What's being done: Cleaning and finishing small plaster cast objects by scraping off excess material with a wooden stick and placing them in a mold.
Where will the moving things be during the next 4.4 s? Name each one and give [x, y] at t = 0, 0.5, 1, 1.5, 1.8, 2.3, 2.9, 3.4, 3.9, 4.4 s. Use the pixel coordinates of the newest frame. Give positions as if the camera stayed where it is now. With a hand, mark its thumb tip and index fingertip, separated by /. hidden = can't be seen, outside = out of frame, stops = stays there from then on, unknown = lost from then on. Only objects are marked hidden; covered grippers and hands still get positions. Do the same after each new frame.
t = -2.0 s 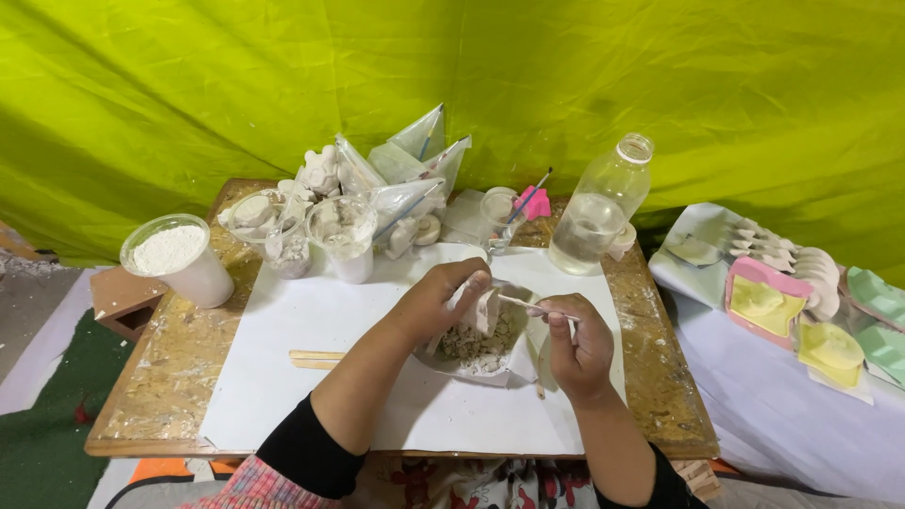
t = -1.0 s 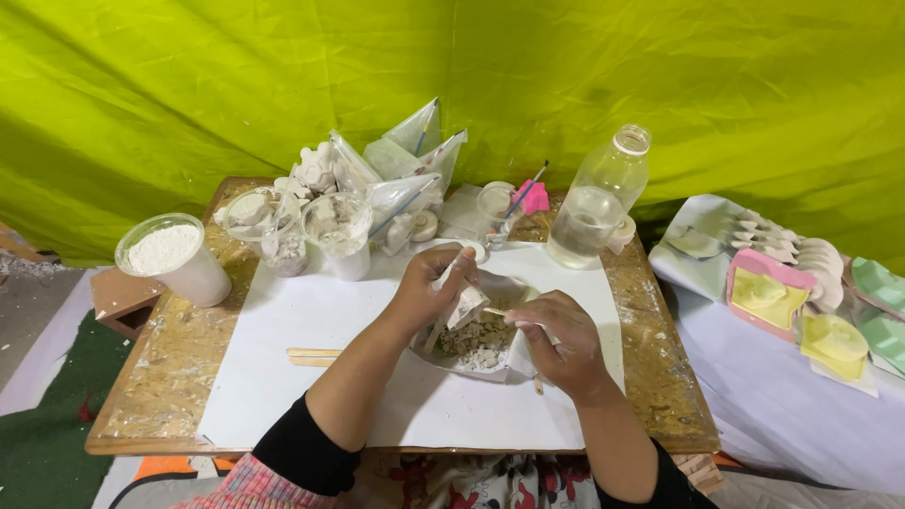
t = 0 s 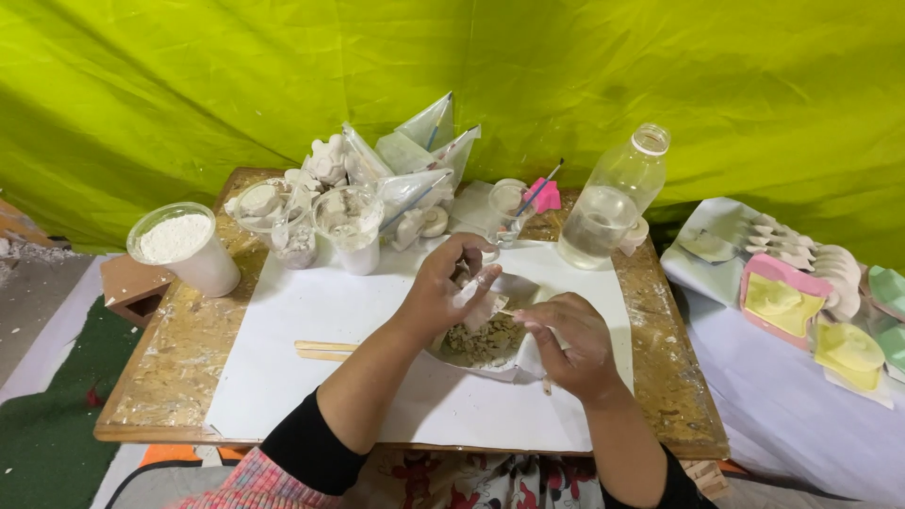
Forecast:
small plaster-coated plastic cup: [482, 304] [493, 275] [487, 276] [479, 279] [475, 274] [471, 283] stops
wooden scraping stick: [512, 314] [523, 296] [512, 297] [516, 292] [500, 307] [499, 300] [509, 299] [503, 300] [510, 287] [501, 298]
left hand: [497, 266]/[489, 253] [497, 262]/[486, 250] [494, 260]/[486, 245] [476, 239]/[480, 247] [468, 234]/[472, 245] [467, 230]/[473, 257] [479, 244]/[485, 255] [480, 249]/[488, 225] [468, 234]/[476, 219] [475, 248]/[462, 214]
right hand: [528, 317]/[514, 314] [547, 303]/[530, 303] [529, 309]/[516, 304] [543, 307]/[528, 300] [524, 316]/[511, 314] [522, 313]/[510, 312] [528, 315]/[516, 315] [523, 317]/[508, 310] [536, 308]/[526, 308] [524, 318]/[512, 313]

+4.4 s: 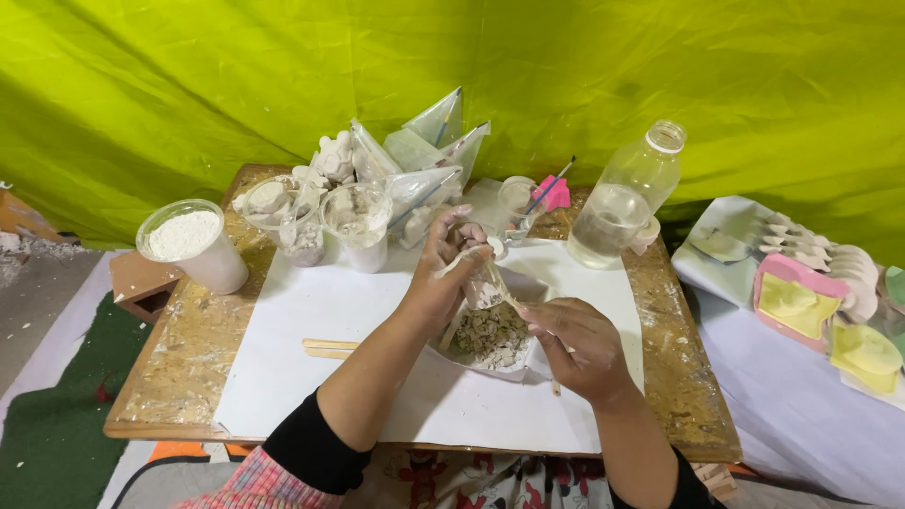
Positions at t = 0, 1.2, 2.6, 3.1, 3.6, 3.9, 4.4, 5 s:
small plaster-coated plastic cup: [482, 284] [492, 290] [500, 288] [503, 289] [501, 284] [500, 283] [501, 266] [503, 270]
wooden scraping stick: [509, 297] [515, 304] [534, 299] [533, 303] [536, 303] [540, 305] [528, 291] [535, 295]
left hand: [483, 246]/[469, 212] [490, 266]/[490, 206] [482, 265]/[501, 231] [493, 264]/[503, 236] [487, 260]/[501, 236] [487, 266]/[499, 234] [475, 245]/[474, 208] [501, 267]/[510, 233]
right hand: [533, 318]/[521, 313] [538, 318]/[524, 314] [548, 307]/[541, 304] [541, 314]/[535, 306] [547, 311]/[541, 306] [557, 313]/[553, 310] [546, 310]/[535, 298] [548, 316]/[537, 296]

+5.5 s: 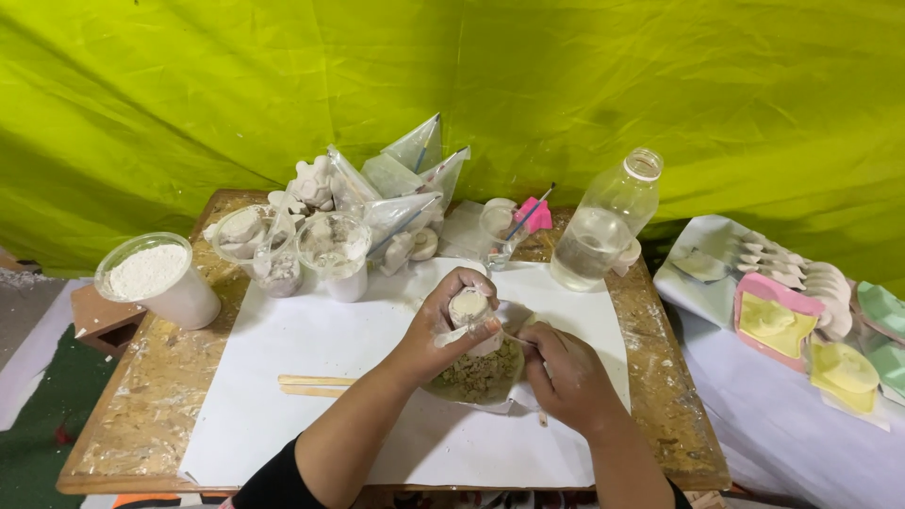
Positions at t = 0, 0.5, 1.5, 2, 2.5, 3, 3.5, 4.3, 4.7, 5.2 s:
small plaster-coated plastic cup: [474, 318] [471, 324] [470, 328] [472, 331] [469, 326] [461, 311] [458, 304] [471, 293] [492, 307] [464, 289]
wooden scraping stick: [518, 338] [512, 342] [507, 345] [509, 343] [510, 343] [505, 324] [493, 334] [500, 314] [548, 318] [542, 321]
left hand: [495, 328]/[487, 297] [488, 323]/[484, 315] [458, 308]/[463, 294] [486, 324]/[465, 289] [501, 340]/[478, 298] [451, 272]/[446, 268] [440, 262]/[447, 270] [445, 262]/[463, 277] [490, 294]/[484, 285] [440, 258]/[449, 259]
right hand: [530, 359]/[522, 340] [527, 363]/[517, 344] [521, 361]/[510, 343] [524, 362]/[514, 345] [525, 364]/[512, 345] [527, 343]/[518, 341] [516, 345]/[508, 347] [526, 333]/[521, 325] [556, 330]/[556, 324] [571, 328]/[566, 329]

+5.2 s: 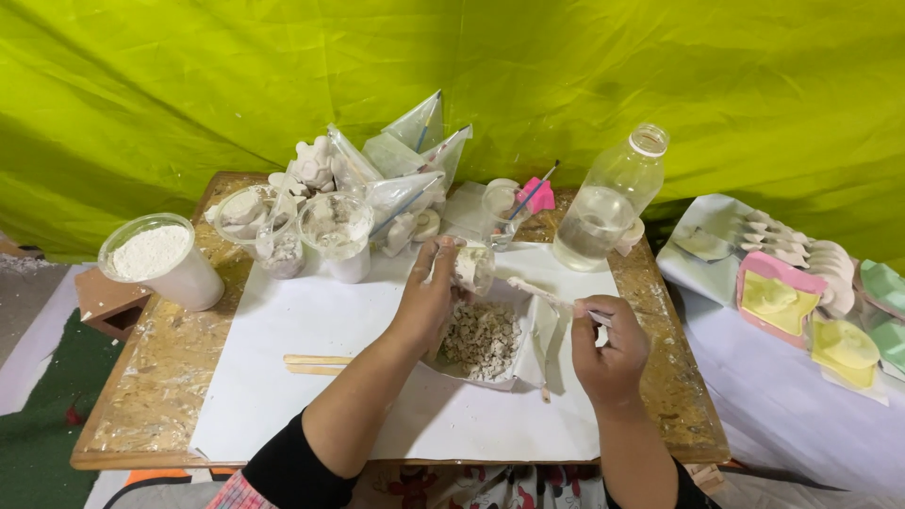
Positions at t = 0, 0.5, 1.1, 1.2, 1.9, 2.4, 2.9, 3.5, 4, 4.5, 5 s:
small plaster-coated plastic cup: [474, 269] [484, 267] [509, 307] [502, 308] [498, 311] [494, 312] [497, 320] [500, 319] [487, 316] [487, 322] [492, 323]
wooden scraping stick: [553, 300] [535, 310] [551, 306] [538, 306] [536, 314] [542, 305] [532, 311] [546, 308] stops
left hand: [450, 236]/[458, 238] [492, 273]/[484, 239] [511, 310]/[516, 287] [510, 301]/[517, 292] [507, 298]/[502, 302] [496, 316]/[503, 301] [503, 302]/[501, 304] [507, 320]/[513, 302] [491, 313]/[506, 299] [490, 329]/[501, 318] [492, 322]/[508, 311]
right hand: [582, 307]/[577, 308] [561, 315]/[555, 318] [564, 311]/[565, 316] [559, 316]/[556, 319] [547, 316]/[544, 315] [571, 309]/[562, 307] [548, 315]/[543, 315] [575, 311]/[565, 307] [570, 313]/[559, 307] [566, 314]/[555, 309] [563, 316]/[552, 311]

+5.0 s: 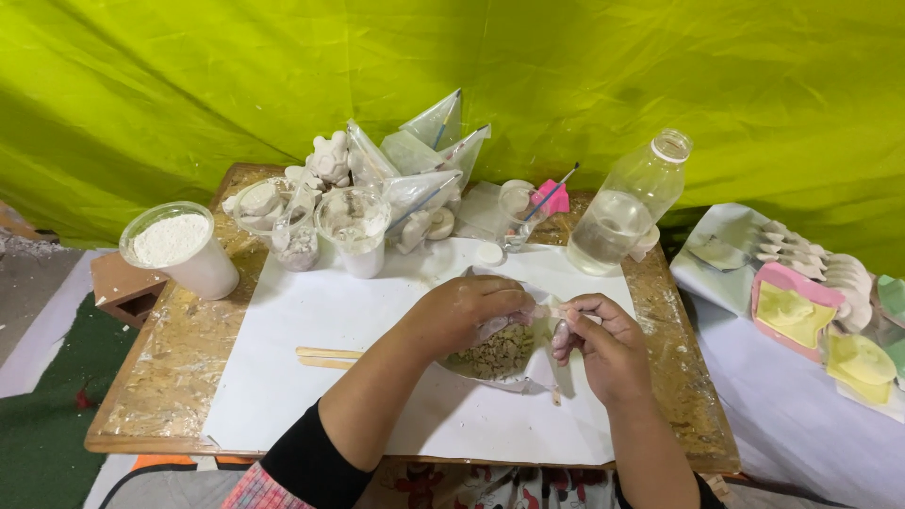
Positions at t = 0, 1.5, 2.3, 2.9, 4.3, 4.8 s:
small plaster-coated plastic cup: [506, 320] [508, 302] [495, 304] [499, 310] [489, 304] [495, 309]
left hand: [506, 318]/[524, 307] [506, 310]/[508, 276] [504, 302]/[508, 289] [506, 301]/[504, 295] [501, 296]/[502, 289] [508, 312]/[504, 293]
right hand: [577, 315]/[566, 309] [596, 310]/[587, 305] [555, 318]/[547, 311] [558, 318]/[549, 313] stops

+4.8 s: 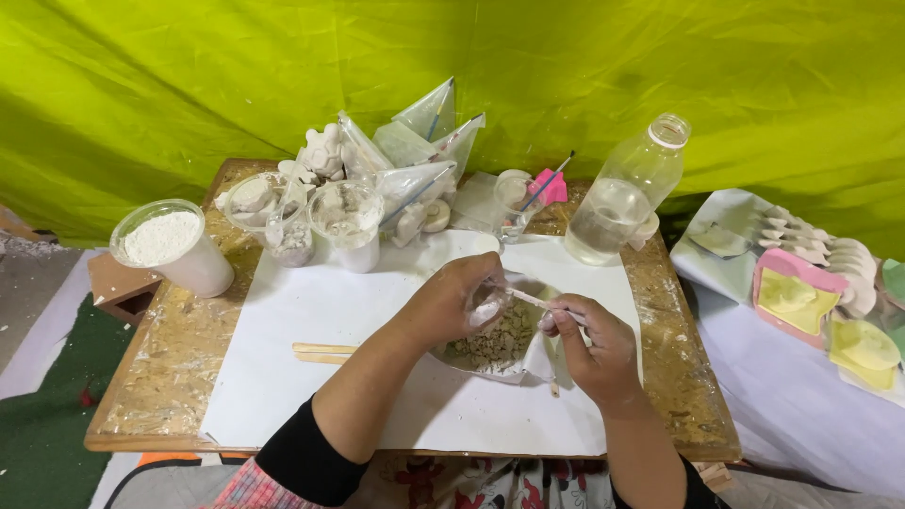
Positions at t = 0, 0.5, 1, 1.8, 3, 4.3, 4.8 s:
small plaster-coated plastic cup: [489, 303] [486, 306] [485, 300] [496, 308] [501, 317] [479, 298] [489, 312]
left hand: [503, 306]/[498, 287] [503, 300]/[500, 295] [499, 292]/[496, 283] [507, 304]/[510, 283] [517, 304]/[516, 307] [487, 289]/[496, 279] [501, 320]/[499, 299]
right hand: [559, 310]/[549, 307] [564, 306]/[552, 302] [553, 310]/[544, 308] [565, 310]/[556, 307] [548, 313]/[538, 311] [577, 311]/[565, 308] [563, 311]/[550, 308]

